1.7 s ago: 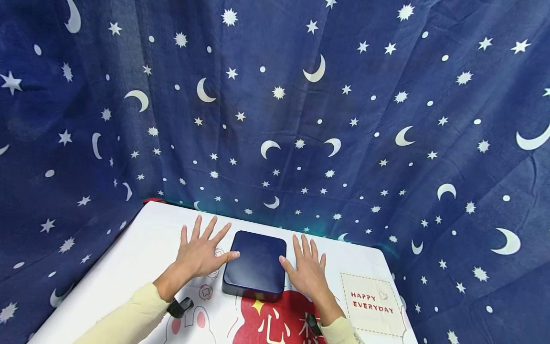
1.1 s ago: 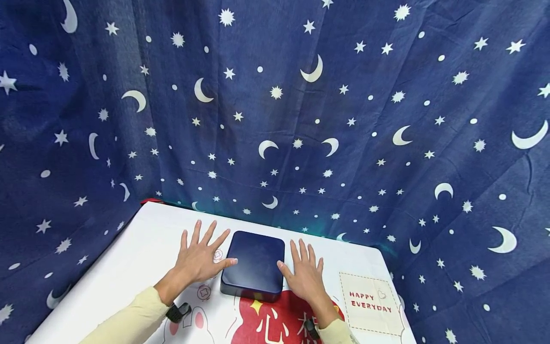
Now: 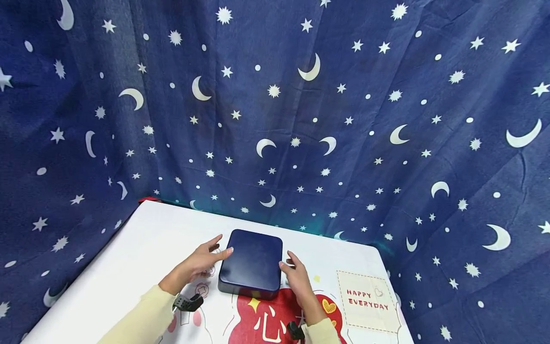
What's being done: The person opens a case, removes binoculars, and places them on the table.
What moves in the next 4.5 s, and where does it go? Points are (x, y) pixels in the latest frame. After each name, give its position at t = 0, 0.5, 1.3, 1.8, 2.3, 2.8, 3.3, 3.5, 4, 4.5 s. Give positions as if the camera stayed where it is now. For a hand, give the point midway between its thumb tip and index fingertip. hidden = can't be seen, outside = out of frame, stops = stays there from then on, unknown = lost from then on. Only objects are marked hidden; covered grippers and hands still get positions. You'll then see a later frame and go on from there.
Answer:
dark blue square case lid: (252, 259) (252, 260) (251, 258) (246, 253) (233, 250) (217, 247) (206, 246) (202, 246) (194, 245) (186, 242)
left hand: (228, 245) (229, 257) (226, 259) (219, 253) (206, 249) (188, 247) (177, 248) (174, 249) (167, 246) (157, 245)
right hand: (285, 259) (282, 264) (281, 266) (276, 262) (264, 256) (248, 253) (238, 253) (234, 253) (226, 251) (218, 249)

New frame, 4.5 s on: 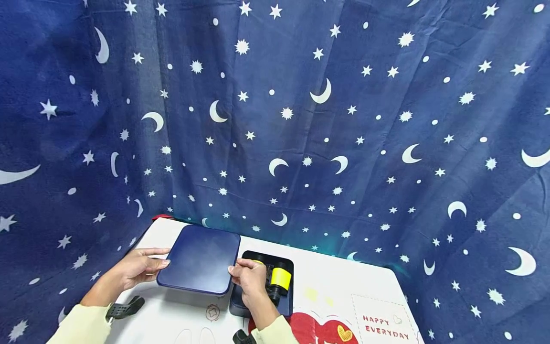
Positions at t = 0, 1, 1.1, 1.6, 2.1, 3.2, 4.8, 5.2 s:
dark blue square case lid: (200, 259) (189, 259) (187, 260) (183, 263) (180, 267) (175, 272) (170, 277) (171, 278)
left hand: (172, 261) (162, 262) (161, 262) (154, 265) (153, 268) (146, 272) unknown
right hand: (230, 267) (218, 268) (216, 269) (210, 272) (207, 276) (201, 282) (204, 278) (219, 268)

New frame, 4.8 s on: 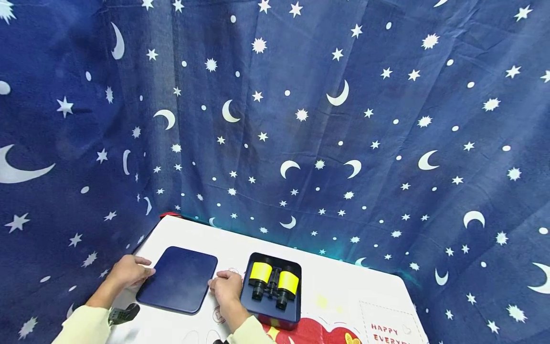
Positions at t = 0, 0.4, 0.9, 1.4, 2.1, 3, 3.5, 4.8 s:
yellow and black binoculars: (274, 281) (274, 281) (274, 281) (274, 281) (275, 278) (276, 277) (275, 274) (301, 266)
right hand: (212, 280) (228, 271) (263, 268) (278, 275) (272, 280) (272, 283) (272, 278) (298, 270)

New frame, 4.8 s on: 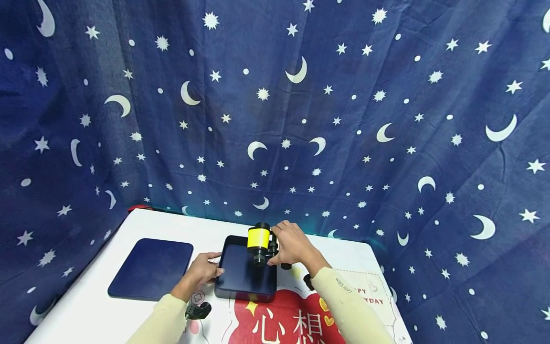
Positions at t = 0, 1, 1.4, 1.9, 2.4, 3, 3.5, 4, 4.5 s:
yellow and black binoculars: (273, 245) (303, 244) (314, 242) (316, 245) (316, 250) (315, 258) (314, 263) (312, 266) (312, 269)
right hand: (270, 248) (301, 247) (312, 245) (315, 249) (314, 254) (314, 263) (312, 266) (311, 269) (311, 272)

